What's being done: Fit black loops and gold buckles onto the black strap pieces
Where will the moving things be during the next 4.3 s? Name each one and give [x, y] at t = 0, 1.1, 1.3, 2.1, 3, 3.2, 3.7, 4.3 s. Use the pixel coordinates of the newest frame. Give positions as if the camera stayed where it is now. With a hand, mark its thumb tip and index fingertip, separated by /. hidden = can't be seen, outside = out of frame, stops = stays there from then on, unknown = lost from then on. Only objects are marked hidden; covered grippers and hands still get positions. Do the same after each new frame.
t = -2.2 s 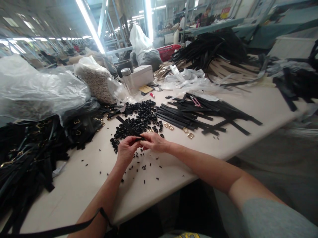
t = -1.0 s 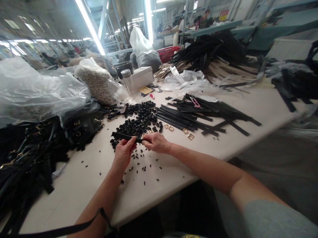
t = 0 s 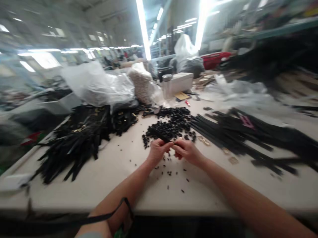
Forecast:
black strap piece: hidden hidden hidden hidden hidden [197, 131] [175, 147] [177, 147]
right hand: [172, 146]/[173, 150] [187, 132]/[185, 133] [200, 128]/[199, 131] [203, 131]/[205, 131] [207, 132]/[204, 130] [194, 130]/[192, 129] [178, 144]/[176, 144] [170, 151]/[170, 147]

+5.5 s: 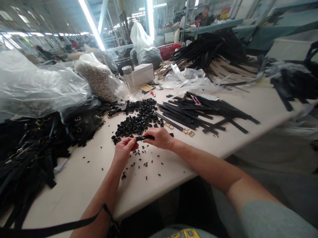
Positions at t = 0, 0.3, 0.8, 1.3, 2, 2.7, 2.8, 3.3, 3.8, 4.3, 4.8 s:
black strap piece: [153, 137] [156, 137] [159, 137] [163, 134] [163, 132] [162, 134] [162, 135] [159, 135] [159, 136] [158, 137] [153, 136]
small black loop: hidden hidden hidden hidden [137, 132] [137, 134] [138, 134] [140, 136] [141, 135] [149, 138] [145, 136]
left hand: [138, 138]/[137, 142] [140, 139]/[140, 143] [127, 135]/[128, 137] [130, 138]/[131, 137] [138, 133]/[139, 133] [135, 133]/[134, 132] [137, 134]/[135, 132] [141, 135]/[140, 132] [141, 134]/[139, 134] [147, 139]/[145, 137] [143, 136]/[140, 137]
right hand: [144, 140]/[144, 138] [141, 142]/[141, 138] [143, 139]/[146, 139] [148, 133]/[150, 134] [149, 131]/[150, 131] [145, 134]/[147, 134] [145, 135]/[147, 134] [145, 134]/[147, 134] [144, 137]/[146, 136] [143, 144]/[141, 125] [144, 138]/[148, 137]

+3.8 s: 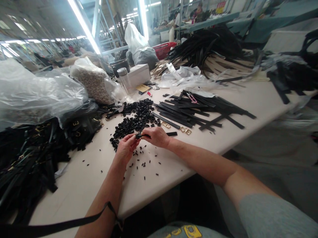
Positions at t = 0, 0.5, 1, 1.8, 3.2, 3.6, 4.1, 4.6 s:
black strap piece: [156, 136] [155, 137] [150, 136] [158, 131] [149, 138] [149, 136] [148, 135] [147, 134]
small black loop: [138, 136] [145, 139] [142, 137] hidden hidden hidden hidden hidden
gold buckle: hidden hidden hidden [129, 144] [138, 138] stops
left hand: [137, 135]/[136, 135] [143, 139]/[141, 138] [139, 137]/[137, 138] [129, 145]/[129, 144] [140, 136]/[138, 138] [138, 136]/[138, 144] [139, 135]/[141, 143] [140, 136]/[139, 139]
right hand: [141, 137]/[143, 137] [140, 145]/[137, 126] [141, 139]/[145, 138] [146, 129]/[147, 131] [140, 142]/[142, 145] stops

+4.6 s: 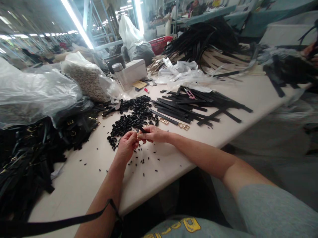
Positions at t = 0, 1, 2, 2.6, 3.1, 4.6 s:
right hand: [138, 138]/[141, 141] [139, 140]/[137, 140] [138, 129]/[141, 138] [138, 132]/[142, 135] [136, 140]/[139, 141] [140, 136]/[140, 139]

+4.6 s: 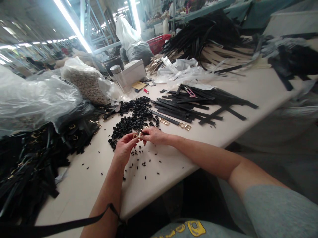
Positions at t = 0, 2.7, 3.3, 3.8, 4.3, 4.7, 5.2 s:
black strap piece: [144, 134] [142, 136] [135, 135] [135, 136] [137, 136] [135, 137] [134, 137]
left hand: [139, 138]/[137, 134] [134, 134]/[133, 132] [137, 136]/[136, 135] [139, 136]/[136, 136] [138, 137]/[134, 137] [134, 138]/[131, 137] [138, 137]/[136, 138]

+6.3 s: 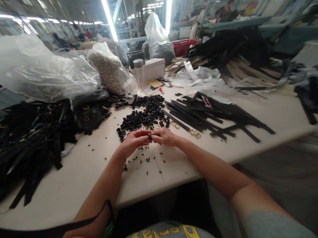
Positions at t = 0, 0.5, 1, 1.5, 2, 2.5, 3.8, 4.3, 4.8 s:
black strap piece: [150, 137] [153, 140] [149, 138] [148, 124] [148, 117] [152, 114] [148, 119] [148, 118] [143, 118]
gold buckle: [150, 136] [150, 137] [148, 138] [146, 129] [150, 131] [154, 128] [152, 130] [152, 131] [148, 130]
left hand: [149, 137]/[150, 133] [151, 139]/[151, 135] [150, 139]/[149, 137] [147, 131]/[145, 131] [152, 132]/[152, 132] [143, 128]/[143, 129] [139, 124]/[142, 123] [145, 128]/[141, 131] [146, 127]/[143, 128]
right hand: [151, 138]/[155, 143] [150, 140]/[155, 145] [151, 137]/[157, 139] [149, 132]/[151, 131] [149, 129]/[145, 132] [153, 124]/[151, 128] [153, 125]/[154, 132] [151, 127]/[151, 131] [150, 129]/[150, 133]

